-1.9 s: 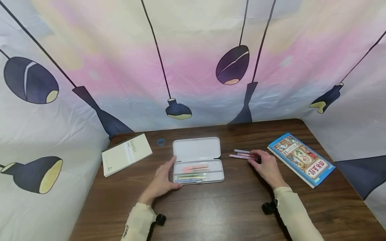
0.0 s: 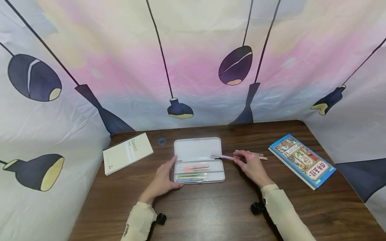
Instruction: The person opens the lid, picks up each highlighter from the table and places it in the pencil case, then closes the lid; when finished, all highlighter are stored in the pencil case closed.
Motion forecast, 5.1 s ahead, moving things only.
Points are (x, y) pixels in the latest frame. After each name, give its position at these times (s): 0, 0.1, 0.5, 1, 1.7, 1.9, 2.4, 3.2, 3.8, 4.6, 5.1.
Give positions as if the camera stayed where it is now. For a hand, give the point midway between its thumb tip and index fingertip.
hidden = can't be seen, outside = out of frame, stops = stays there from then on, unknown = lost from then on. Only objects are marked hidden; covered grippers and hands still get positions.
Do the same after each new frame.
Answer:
lilac pink highlighter: (226, 157) (217, 158) (202, 161) (196, 163) stops
peach highlighter: (255, 157) (255, 157) (255, 157) (255, 157) (255, 157) (255, 157) (255, 157) (252, 157) (252, 157) (250, 159) (244, 157)
right hand: (230, 158) (222, 159) (205, 160) (199, 162) (199, 163) (199, 163) (207, 162) (249, 158) (255, 159) (254, 160) (247, 159)

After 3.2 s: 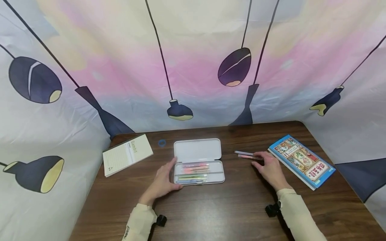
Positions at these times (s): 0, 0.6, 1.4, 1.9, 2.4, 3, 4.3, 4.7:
peach highlighter: (252, 157) (252, 158) (250, 159) (244, 158) (229, 157) (198, 163) (196, 168) (196, 167)
right hand: (249, 159) (254, 160) (253, 161) (247, 160) (228, 157) (200, 164) (196, 168) (196, 169)

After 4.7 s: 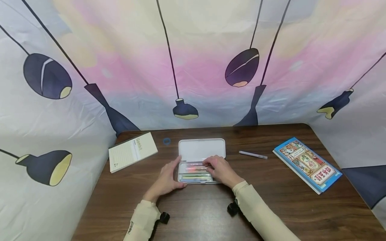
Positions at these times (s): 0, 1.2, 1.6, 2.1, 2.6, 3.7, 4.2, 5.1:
lavender purple highlighter: (253, 155) (253, 155) (253, 154) (253, 155) (253, 155) (249, 153) (235, 152) (199, 162)
right hand: (200, 168) (250, 155) (255, 153) (255, 155) (255, 157) (251, 155) (236, 153) (200, 163)

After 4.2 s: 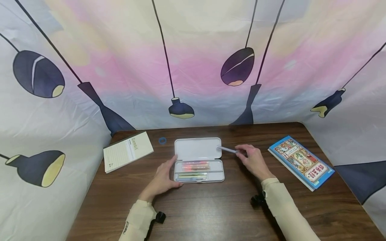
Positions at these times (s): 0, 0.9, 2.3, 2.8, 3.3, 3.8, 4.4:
white hinged pencil case: (198, 160) (198, 160) (198, 160) (198, 160) (199, 161) (199, 169) (199, 170)
lavender purple highlighter: (231, 151) (195, 162) (196, 162) (196, 162) (196, 162) hidden hidden
right hand: (232, 151) (196, 162) (199, 160) (213, 140) (213, 142) (215, 159) (213, 168)

